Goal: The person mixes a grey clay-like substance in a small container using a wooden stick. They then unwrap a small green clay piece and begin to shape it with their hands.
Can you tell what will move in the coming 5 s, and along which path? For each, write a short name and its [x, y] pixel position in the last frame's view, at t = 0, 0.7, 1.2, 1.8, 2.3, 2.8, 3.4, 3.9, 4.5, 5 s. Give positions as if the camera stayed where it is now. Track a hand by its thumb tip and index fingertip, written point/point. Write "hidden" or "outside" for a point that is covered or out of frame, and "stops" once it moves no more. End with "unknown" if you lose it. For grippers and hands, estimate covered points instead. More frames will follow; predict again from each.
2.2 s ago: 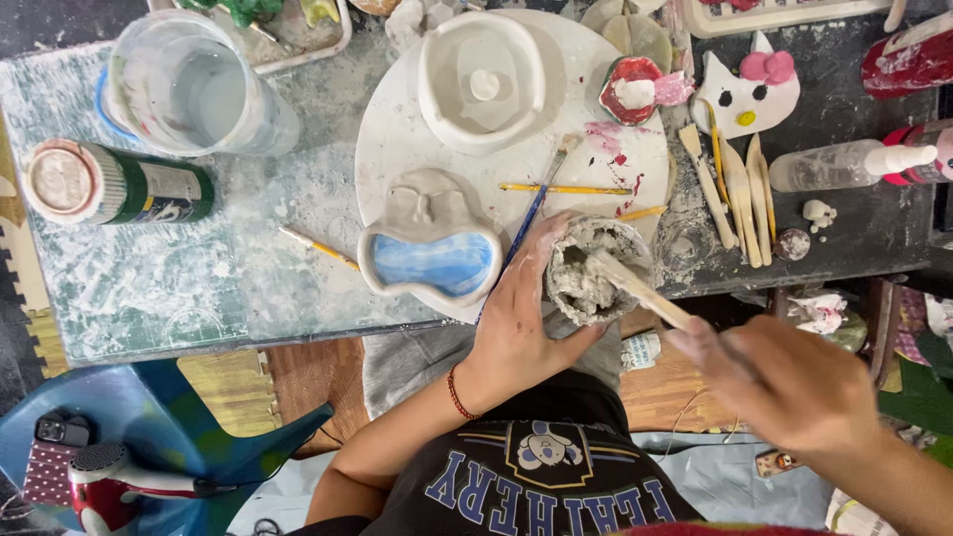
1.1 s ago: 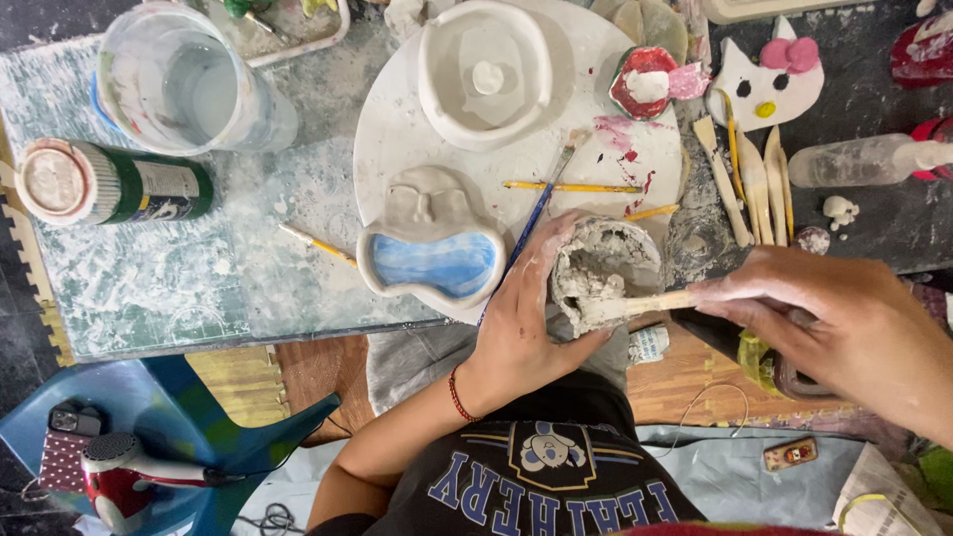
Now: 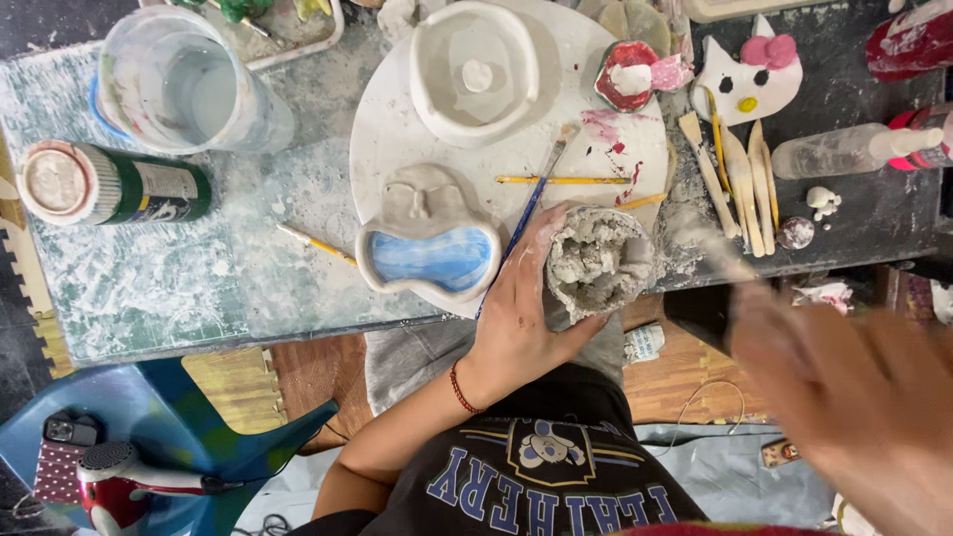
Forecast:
wooden mixing stick: [730, 261] [642, 241] [653, 268] [673, 296] [629, 305] [663, 323] [663, 374] [623, 340] [618, 356] [656, 329]
left hand: [606, 310]/[550, 216] [600, 309]/[550, 218] [605, 308]/[550, 219] [598, 314]/[550, 219] [601, 314]/[547, 220] [603, 307]/[549, 219] [590, 304]/[544, 224] [588, 307]/[543, 226] [596, 321]/[528, 211] [599, 312]/[532, 222]
right hand: [770, 359]/[758, 318] [758, 322]/[697, 268] [675, 287]/[668, 267] [690, 321]/[688, 293] [650, 349]/[631, 306] [736, 393]/[679, 337] [694, 415]/[684, 392] [638, 378]/[638, 353] [635, 389]/[633, 372] [677, 368]/[696, 351]

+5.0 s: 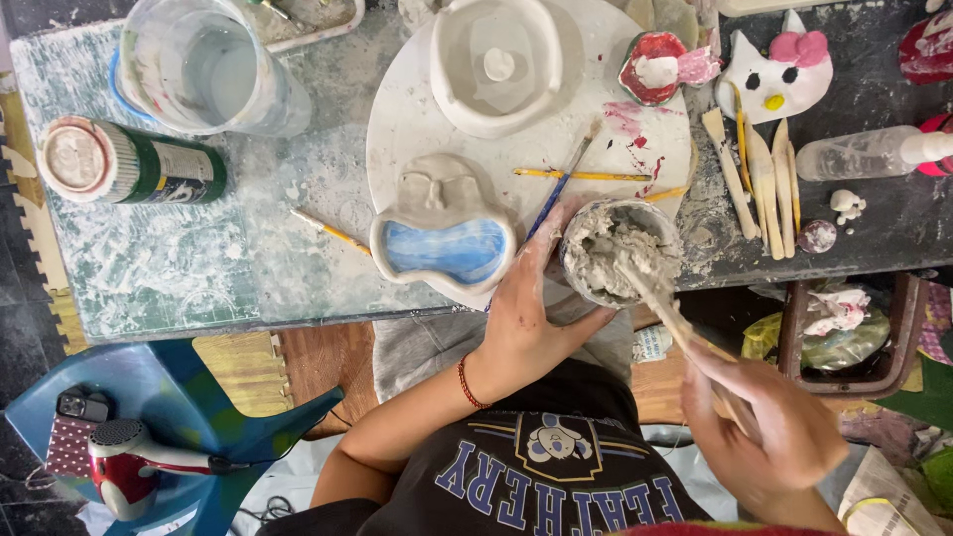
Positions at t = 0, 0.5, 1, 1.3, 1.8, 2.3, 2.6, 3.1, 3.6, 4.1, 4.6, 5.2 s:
wooden mixing stick: [673, 325] [617, 345] [629, 309] [685, 328] [673, 271] [712, 288] [700, 285] [685, 249] [683, 279] [659, 305] [654, 300] [707, 329]
left hand: [614, 306]/[553, 209] [624, 307]/[536, 209] [621, 307]/[534, 216] [623, 299]/[534, 218] [639, 299]/[556, 200] [639, 298]/[563, 195] [633, 303]/[564, 196] [636, 304]/[561, 192] [627, 306]/[553, 187] [624, 308]/[553, 190] [622, 308]/[554, 191] [625, 309]/[550, 203]
right hand: [693, 365]/[715, 348] [625, 380]/[639, 365] [628, 339]/[651, 318] [718, 360]/[729, 334] [705, 281]/[737, 283] [764, 317]/[809, 309] [762, 361]/[749, 307] [712, 274]/[708, 251] [712, 285]/[697, 278] [663, 352]/[678, 324] [695, 363]/[666, 316] [759, 404]/[750, 365]

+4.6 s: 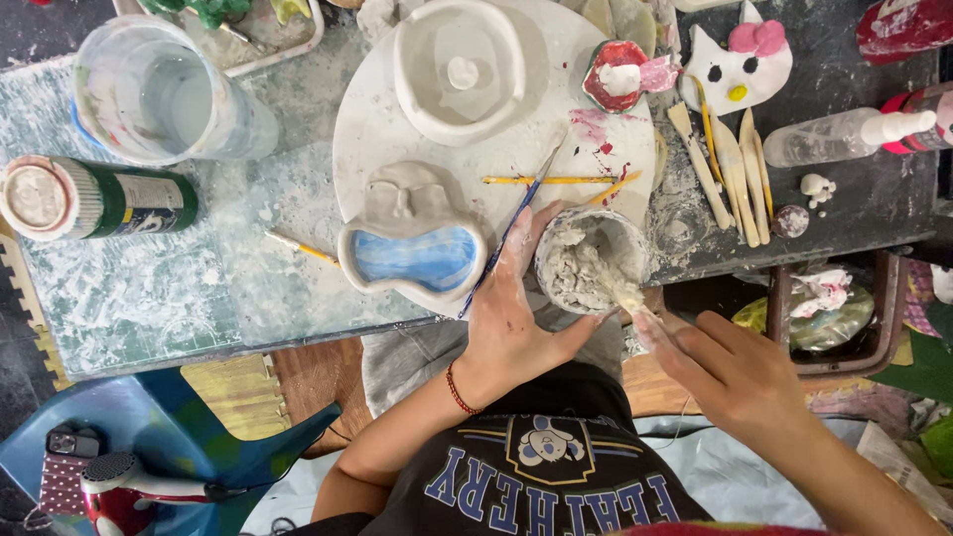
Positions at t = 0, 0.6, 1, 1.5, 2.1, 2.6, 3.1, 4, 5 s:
wooden mixing stick: [631, 302] [689, 326] [663, 302] [631, 249] [674, 294] [611, 268] [638, 289] [674, 285] [673, 292]
right hand: [676, 363]/[643, 319] [744, 398]/[732, 360] [702, 312]/[694, 294] [707, 276]/[673, 233] [717, 355]/[710, 301] [639, 298]/[652, 283] [665, 301]/[648, 297] [777, 293]/[737, 320] [703, 376]/[724, 378]

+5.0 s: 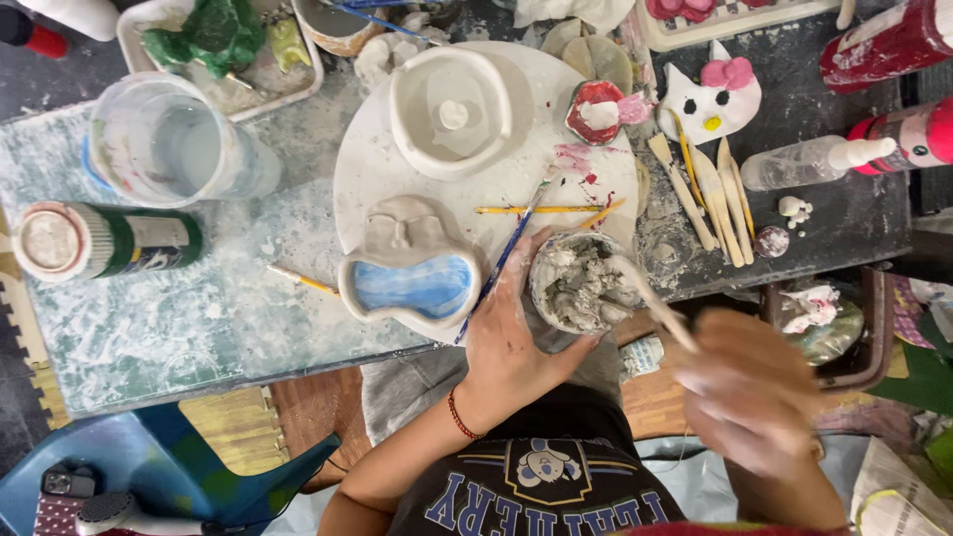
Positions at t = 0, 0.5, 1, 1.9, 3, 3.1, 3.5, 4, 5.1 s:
wooden mixing stick: [663, 313] [659, 271] [693, 294] [631, 322] [679, 337] [674, 338] [637, 313] [602, 312] [596, 299]
right hand: [696, 395]/[716, 395] [786, 243]/[733, 286] [825, 290]/[768, 327] [742, 343]/[701, 349] [807, 352]/[782, 367] [788, 374]/[758, 399] [900, 372]/[771, 409] [792, 361]/[684, 380] [809, 317]/[697, 359]

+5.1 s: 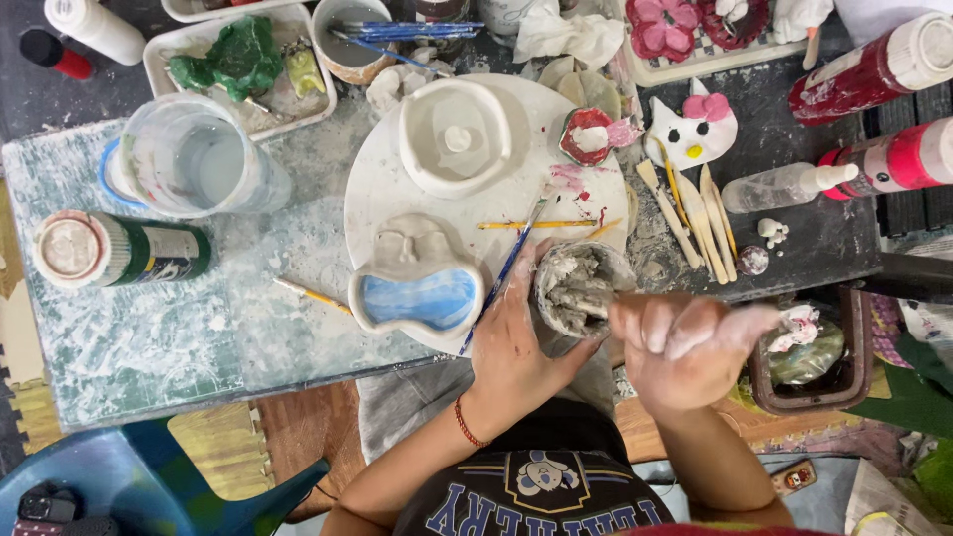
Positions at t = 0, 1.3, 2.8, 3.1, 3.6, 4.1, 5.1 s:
wooden mixing stick: [593, 308] [590, 309] [620, 319] [667, 324] [630, 308] [630, 299] [642, 322]
right hand: [790, 320]/[690, 363] [665, 341]/[665, 360] [771, 395]/[717, 394] [941, 379]/[804, 433] [743, 364]/[726, 380] [620, 347]/[647, 331] [645, 313]/[663, 323]

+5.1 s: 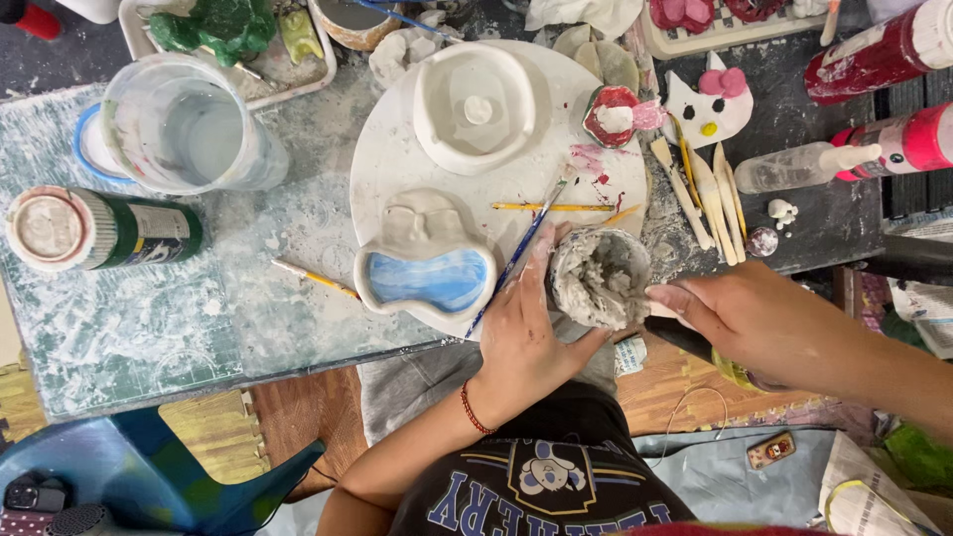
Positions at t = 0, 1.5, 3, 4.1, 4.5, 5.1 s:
wooden mixing stick: [655, 308] [661, 290] [706, 289] [670, 287] [641, 297] [679, 292]
left hand: [607, 327]/[540, 232] [606, 325]/[531, 224] [603, 323]/[527, 225] [600, 328]/[523, 218] [600, 328]/[525, 220] [598, 324]/[530, 223]
right hand: [660, 300]/[676, 309] [693, 299]/[698, 300] [762, 307]/[785, 302] [704, 302]/[709, 289] [732, 311]/[720, 356] [755, 279]/[756, 331]

